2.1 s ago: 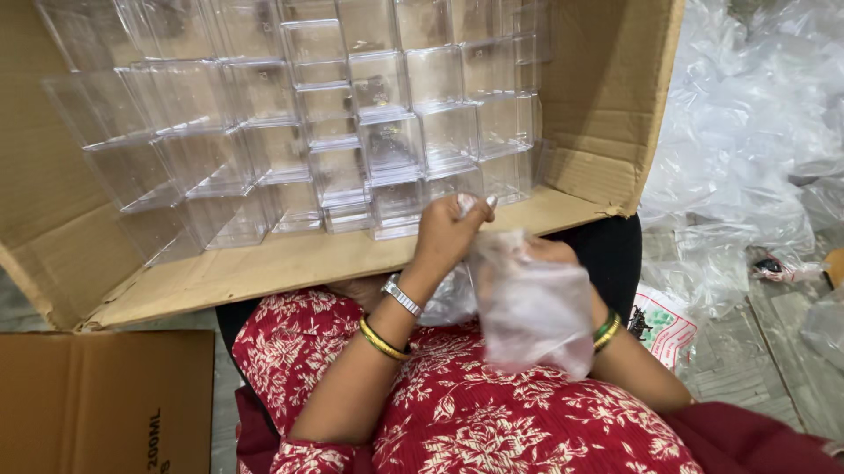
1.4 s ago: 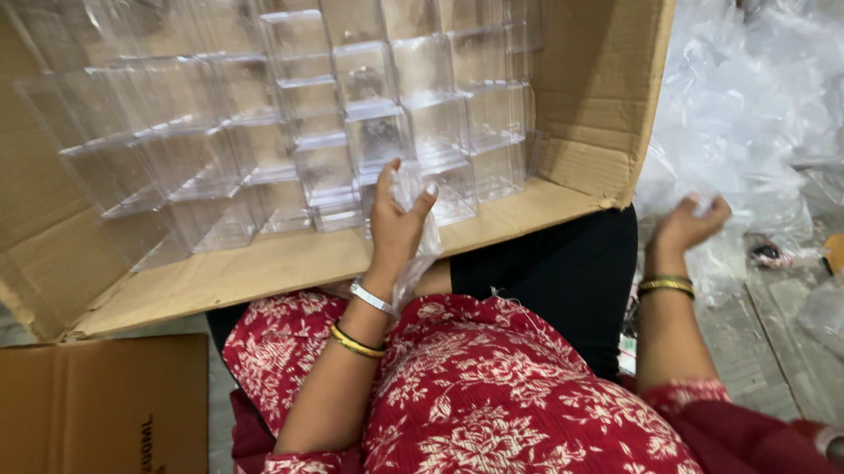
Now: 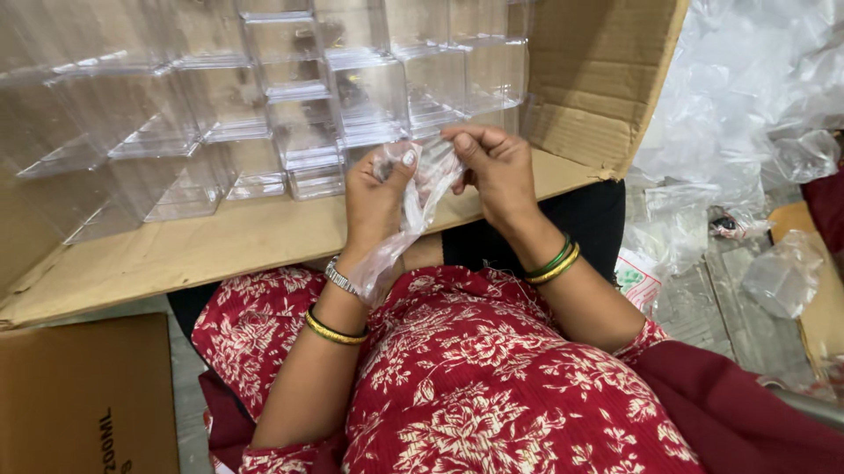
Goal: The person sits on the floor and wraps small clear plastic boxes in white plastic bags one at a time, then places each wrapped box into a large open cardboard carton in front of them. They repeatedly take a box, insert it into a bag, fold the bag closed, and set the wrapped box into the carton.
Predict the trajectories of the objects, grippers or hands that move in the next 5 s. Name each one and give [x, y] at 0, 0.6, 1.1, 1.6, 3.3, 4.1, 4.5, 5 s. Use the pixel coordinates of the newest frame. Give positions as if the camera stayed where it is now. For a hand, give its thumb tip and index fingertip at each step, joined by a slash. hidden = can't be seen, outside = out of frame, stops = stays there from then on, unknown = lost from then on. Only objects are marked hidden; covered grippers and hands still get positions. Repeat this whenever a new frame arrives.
thin translucent plastic bag: [411, 198] [419, 159] [363, 126] [361, 149] hidden hidden hidden hidden
thin translucent plastic bag: hidden hidden hidden hidden [454, 232] [459, 218] [446, 217] [452, 237]
small clear plastic box: [368, 99] [368, 99] [360, 97] [373, 123] hidden hidden hidden hidden
left hand: [414, 158]/[416, 148] [381, 146]/[382, 139] [338, 107]/[325, 87] [347, 105]/[347, 92] [420, 172]/[406, 164] [425, 165]/[415, 163] [416, 162]/[410, 151] [422, 185]/[424, 196]
right hand: [460, 139]/[450, 141] [479, 93]/[485, 79] [403, 81]/[387, 58] [428, 92]/[403, 80] unknown

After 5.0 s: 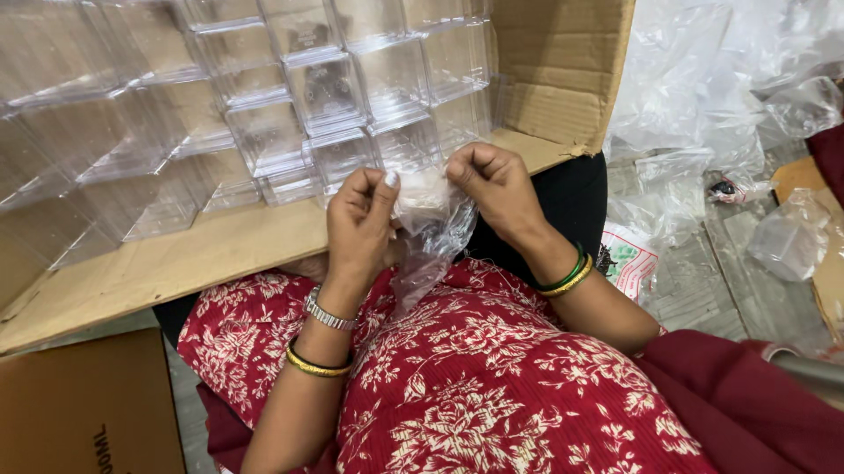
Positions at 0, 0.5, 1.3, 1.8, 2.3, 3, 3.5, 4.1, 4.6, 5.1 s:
thin translucent plastic bag: [430, 226] [379, 232] [370, 202] [373, 206] [352, 217] [715, 115] hidden hidden hidden hidden
small clear plastic box: [344, 163] [344, 163] [341, 164] [352, 178] [353, 204] [715, 120] hidden hidden hidden hidden
printed plastic packet of white bags: [628, 261] [628, 261] [628, 261] [628, 261] [628, 261] [628, 261] [628, 261] [623, 283] [767, 250] [390, 75]
left hand: [391, 176]/[395, 187] [312, 192]/[319, 208] [311, 168]/[313, 174] [300, 153]/[306, 166] [302, 159]/[314, 166] [337, 196]/[328, 191] [339, 198]/[329, 194] [344, 191]/[333, 188] [374, 208]/[359, 195] [308, 214]/[354, 168]
right hand: [449, 167]/[446, 173] [432, 177]/[434, 169] [361, 168]/[345, 138] [380, 142]/[368, 125] [387, 156]/[363, 158] [739, 88]/[729, 88] unknown

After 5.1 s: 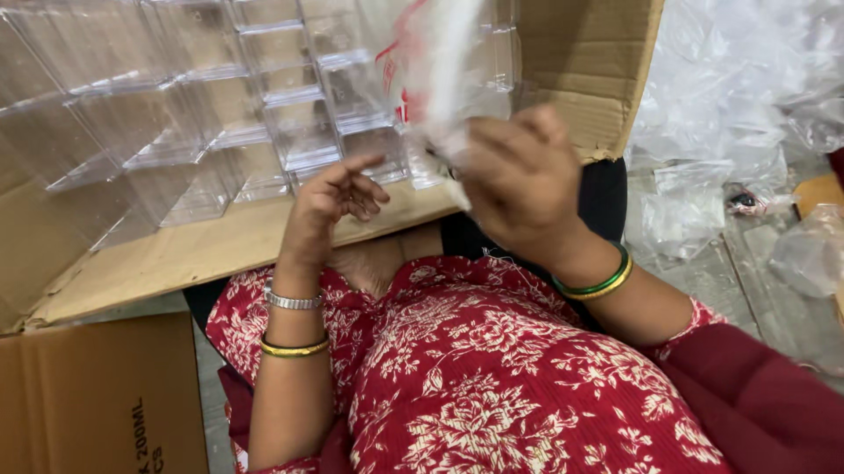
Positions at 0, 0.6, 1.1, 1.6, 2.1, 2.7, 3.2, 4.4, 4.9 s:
printed plastic packet of white bags: [429, 72] [371, 176] [363, 192] [365, 191] [368, 199] [379, 198] [382, 200] [387, 189] [396, 191]
left hand: [338, 203]/[378, 165] [330, 174]/[329, 141] [296, 153]/[335, 131] [304, 149]/[346, 133] [309, 152]/[353, 137] [292, 148]/[347, 122] [303, 147]/[356, 123] [359, 166]/[361, 141] [378, 188]/[372, 153]
right hand: [455, 159]/[456, 145] [416, 255]/[405, 224] [404, 243]/[388, 224] [389, 211]/[402, 204] [375, 190]/[378, 176] [374, 197]/[379, 190] [368, 201]/[375, 194] [395, 181]/[393, 179] [416, 185]/[408, 186]

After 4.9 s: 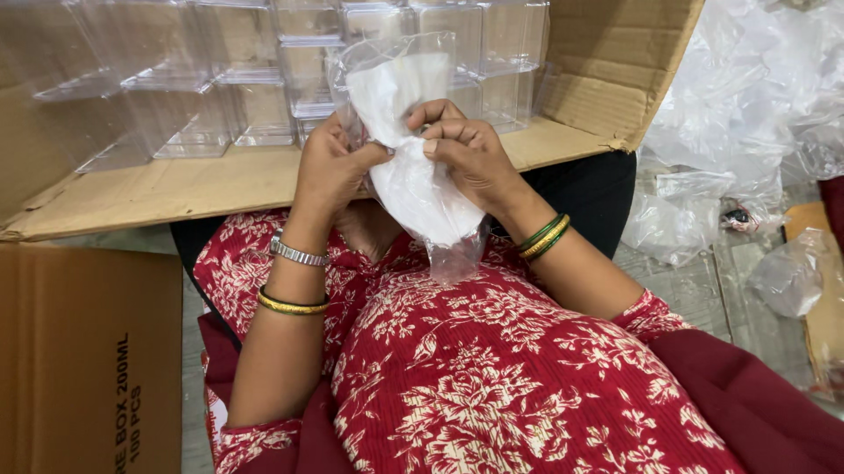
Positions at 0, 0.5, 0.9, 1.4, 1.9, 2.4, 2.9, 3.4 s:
printed plastic packet of white bags: [411, 147] [407, 147] [409, 157] [400, 133] [406, 131] [407, 144] [409, 157] [405, 157]
stack of white plastic bags: hidden hidden hidden [419, 159] [478, 142] [463, 137] [565, 248] [807, 195]
left hand: [386, 151]/[385, 113] [389, 155]/[375, 93] [384, 147]/[333, 75] [433, 170]/[401, 90] [409, 172]/[395, 122] [429, 168]/[416, 125] [381, 160]/[387, 132] [379, 162]/[353, 93]
right hand: [427, 150]/[419, 151] [405, 166]/[415, 159] [428, 157]/[424, 159] [429, 167]/[427, 163] [556, 117]/[533, 113] [470, 150]/[482, 121] [570, 177]/[527, 132] [840, 107]/[827, 51]

